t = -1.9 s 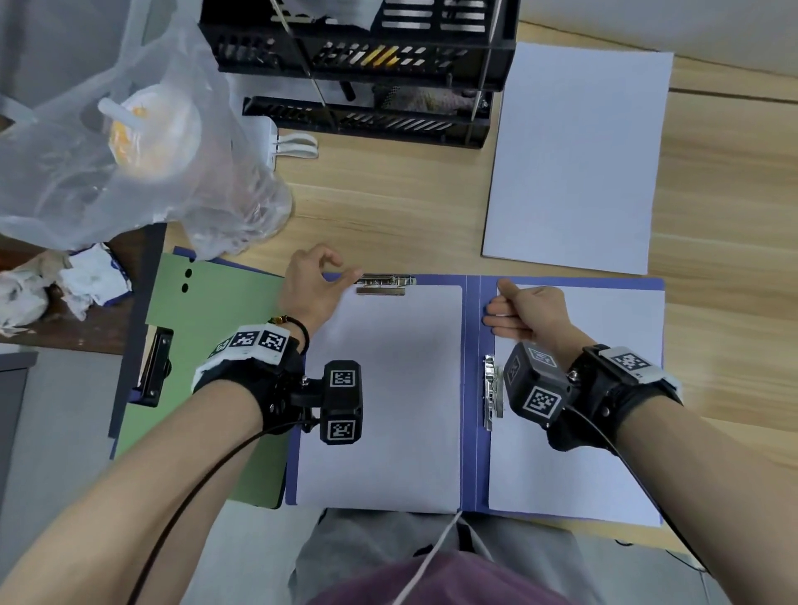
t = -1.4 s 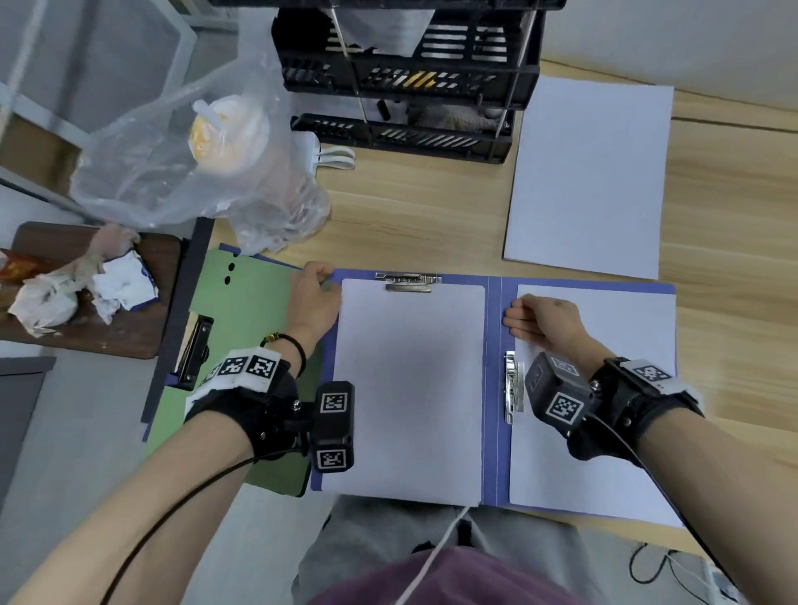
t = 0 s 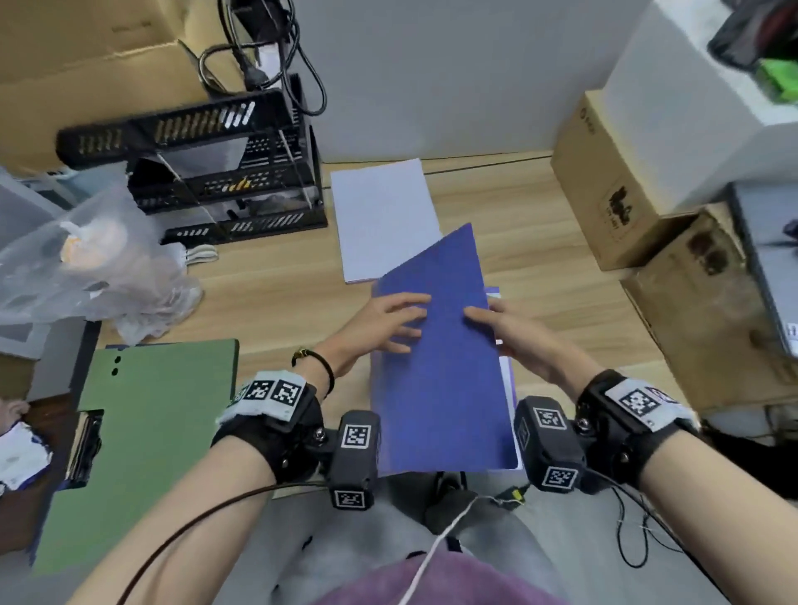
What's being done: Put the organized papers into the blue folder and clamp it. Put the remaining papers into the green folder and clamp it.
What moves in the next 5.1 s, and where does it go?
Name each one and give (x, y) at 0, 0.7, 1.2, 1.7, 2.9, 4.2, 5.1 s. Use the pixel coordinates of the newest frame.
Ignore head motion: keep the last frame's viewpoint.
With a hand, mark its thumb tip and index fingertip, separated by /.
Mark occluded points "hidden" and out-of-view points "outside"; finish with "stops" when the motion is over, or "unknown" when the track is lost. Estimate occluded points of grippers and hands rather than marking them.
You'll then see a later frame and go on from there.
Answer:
blue folder with clamped papers: (441, 364) (449, 394) (426, 341) (435, 240) (518, 218) (517, 232) (517, 232)
green folder with black interior: (147, 437) (147, 437) (147, 437) (147, 437) (147, 437) (147, 437) (197, 432)
left hand: (421, 305)/(431, 296) (397, 405)/(387, 396) (373, 340)/(368, 320) (401, 245)/(381, 228) (485, 242)/(489, 227) (127, 407)/(130, 391) (117, 494)/(120, 485)
right hand: (464, 310)/(448, 310) (507, 393)/(505, 383) (488, 381)/(478, 392) (507, 329)/(504, 331) (557, 270)/(542, 280) (283, 362)/(274, 363) (269, 398)/(258, 396)

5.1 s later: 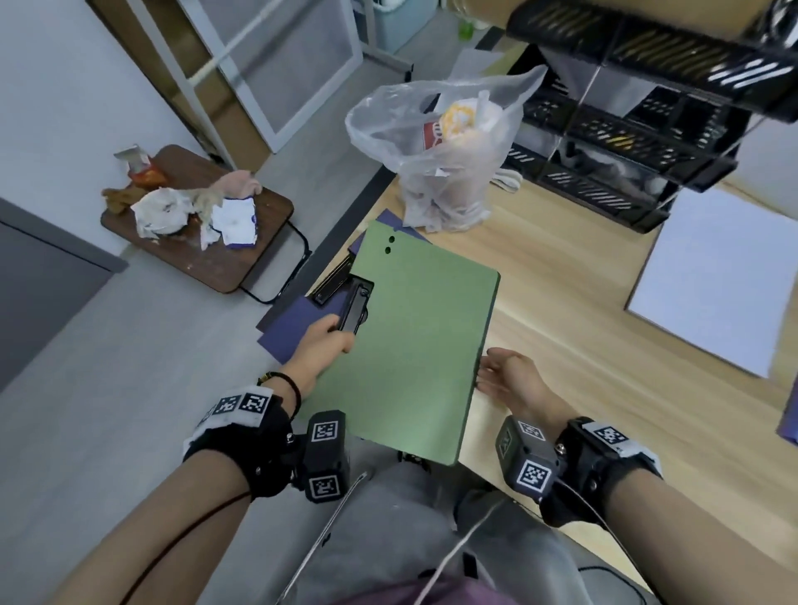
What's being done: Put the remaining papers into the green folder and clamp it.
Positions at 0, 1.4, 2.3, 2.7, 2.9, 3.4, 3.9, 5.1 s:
green folder with black interior: (411, 339) (731, 465) (629, 432) (573, 404) (565, 403) (548, 406) (562, 410) (562, 410)
stack of white paper: (721, 277) (721, 277) (721, 277) (721, 277) (721, 277) (721, 277) (721, 277) (735, 267)
left hand: (346, 349)/(347, 341) outside/(758, 419) (637, 389)/(653, 367) (484, 313)/(487, 308) (468, 327)/(460, 287) (459, 355)/(467, 320) (475, 342)/(472, 327) (652, 287)/(647, 297)
right hand: (491, 364)/(490, 359) outside (782, 519)/(760, 501) (743, 506)/(762, 499) (730, 517)/(722, 498) (666, 509)/(663, 487) (700, 492)/(699, 487) (774, 372)/(753, 349)

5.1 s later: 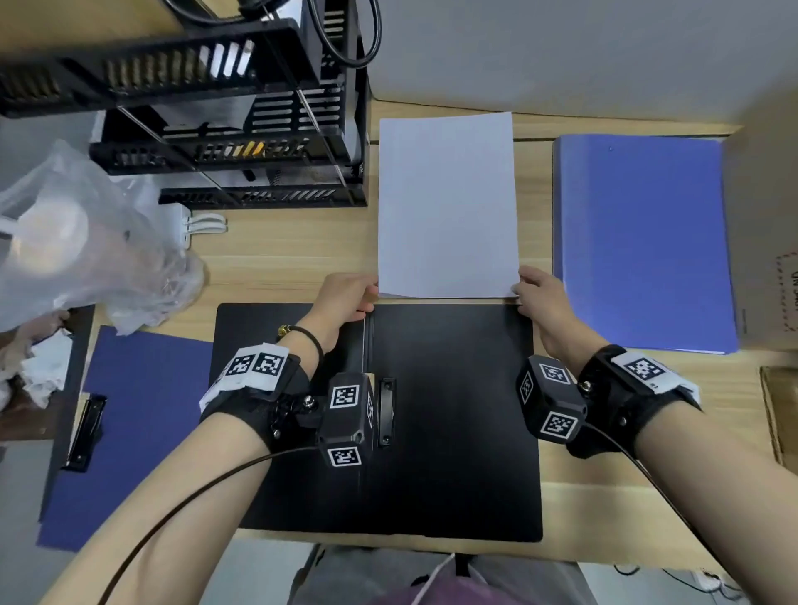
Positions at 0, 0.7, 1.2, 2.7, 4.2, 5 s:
stack of white paper: (448, 206) (450, 205) (451, 198) (393, 347) (492, 416) (471, 412)
left hand: (373, 277)/(382, 283) (393, 253)/(383, 249) (384, 277)/(390, 241) (270, 392)/(287, 371) (384, 413)/(378, 393) (391, 414)/(384, 368)
right hand: (519, 294)/(497, 279) (521, 291)/(511, 271) (521, 269)/(526, 262) (457, 410)/(443, 366) (569, 434)/(544, 416) (546, 416)/(525, 398)

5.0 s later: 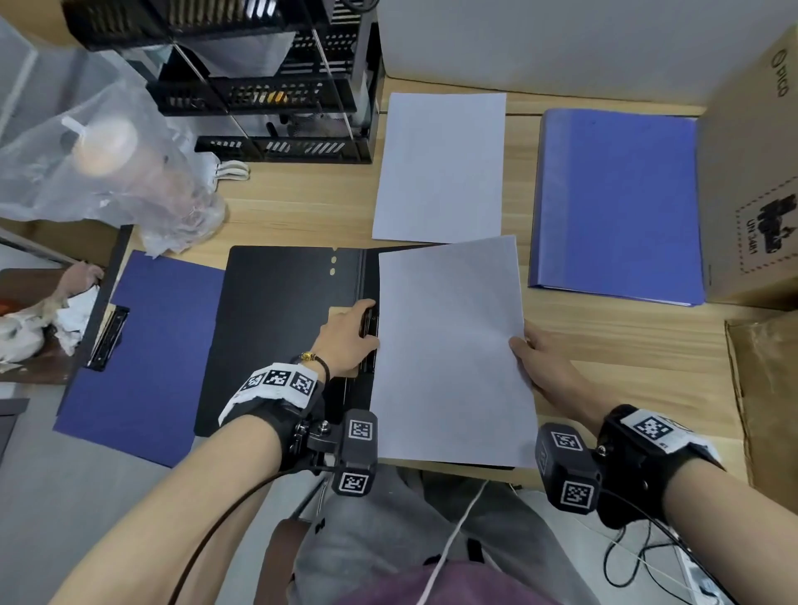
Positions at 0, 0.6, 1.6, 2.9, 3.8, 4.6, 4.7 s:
green folder with black interior: (343, 349) (343, 349) (343, 349) (343, 349) (256, 361) (377, 363) (378, 363)
stack of white paper: (451, 353) (442, 351) (438, 348) (432, 338) (432, 338) hidden hidden
left hand: (374, 337)/(373, 299) (373, 339)/(362, 304) (382, 336)/(359, 305) (279, 322)/(285, 308) (134, 334)/(139, 324) (323, 336)/(345, 327) (306, 345)/(324, 341)
right hand: (512, 339)/(494, 322) (501, 333)/(482, 319) (499, 331)/(478, 313) (448, 337)/(435, 332) (301, 353)/(316, 353) (459, 374)/(471, 353) (469, 385)/(478, 370)

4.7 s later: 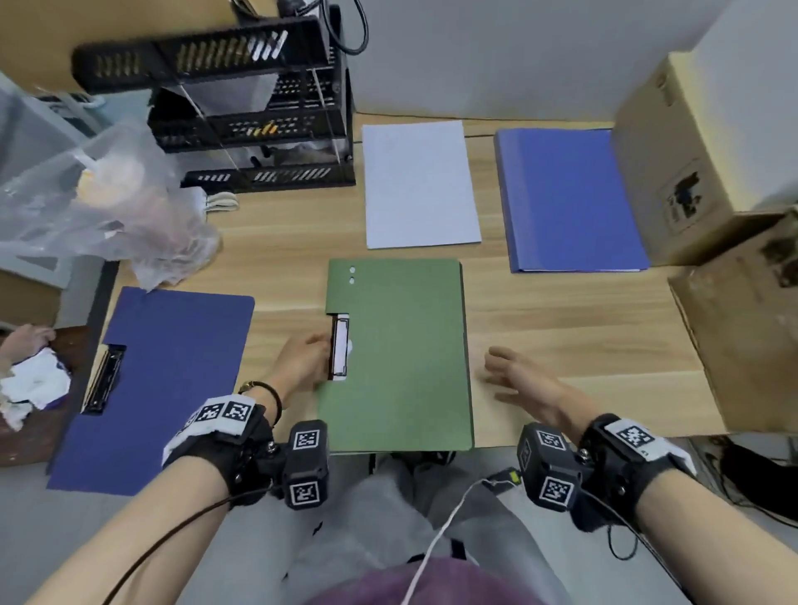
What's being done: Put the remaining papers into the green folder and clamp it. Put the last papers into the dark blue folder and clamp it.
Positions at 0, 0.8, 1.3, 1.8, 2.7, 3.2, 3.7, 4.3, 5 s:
green folder with black interior: (397, 354) (389, 349) (428, 264) (518, 220) (570, 196) (571, 195) (560, 209) stops
dark blue folder with black interior: (156, 384) (156, 384) (156, 384) (156, 384) (156, 384) (156, 384) (156, 384) (185, 386) (249, 377)
left hand: (327, 348)/(343, 341) (325, 375)/(327, 331) (360, 283)/(357, 249) (451, 242)/(451, 227) (525, 237)/(519, 212) (530, 237)/(523, 212) (460, 263)/(459, 258) (137, 399)/(132, 377) (146, 406)/(132, 385)
right hand: (483, 359)/(485, 349) (453, 376)/(454, 369) (499, 309)/(483, 302) (582, 259)/(566, 253) (625, 265)/(624, 261) (609, 277)/(608, 275) (527, 293)/(523, 288) (238, 342)/(232, 348) (254, 376)/(251, 363)

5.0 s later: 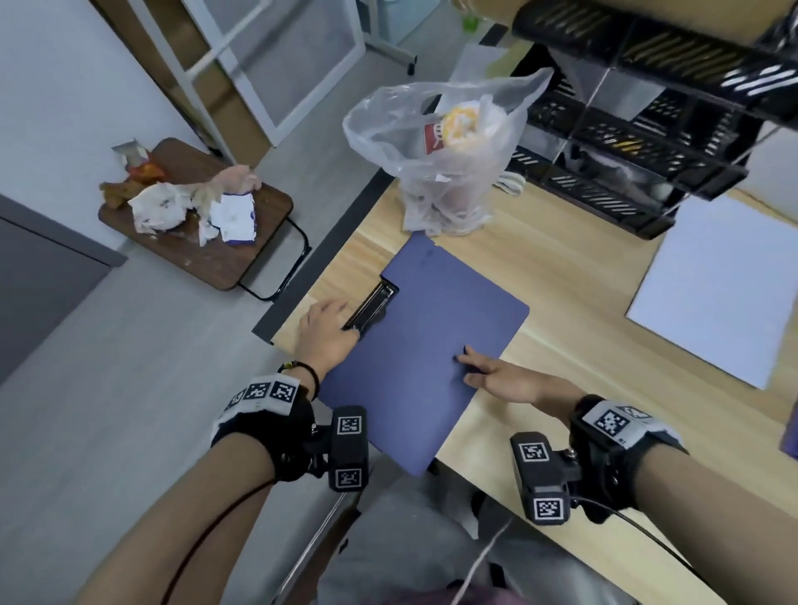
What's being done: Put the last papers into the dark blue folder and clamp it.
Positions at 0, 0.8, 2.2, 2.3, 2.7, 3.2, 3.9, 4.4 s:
dark blue folder with black interior: (421, 349) (509, 419) (648, 474) (637, 471) (580, 431) (559, 423) stops
left hand: (353, 332)/(346, 303) (492, 394)/(478, 357) (649, 445)/(641, 418) (671, 442)/(652, 414) (520, 346)/(531, 309) (514, 375)/(532, 339) (602, 315)/(611, 306) (656, 296)/(648, 281)
right hand: (465, 376)/(455, 354) (611, 453)/(607, 438) outside/(754, 457) (771, 466)/(714, 424) (616, 404)/(580, 386) (676, 498)/(673, 481) (765, 420)/(747, 412) (777, 363)/(775, 351)

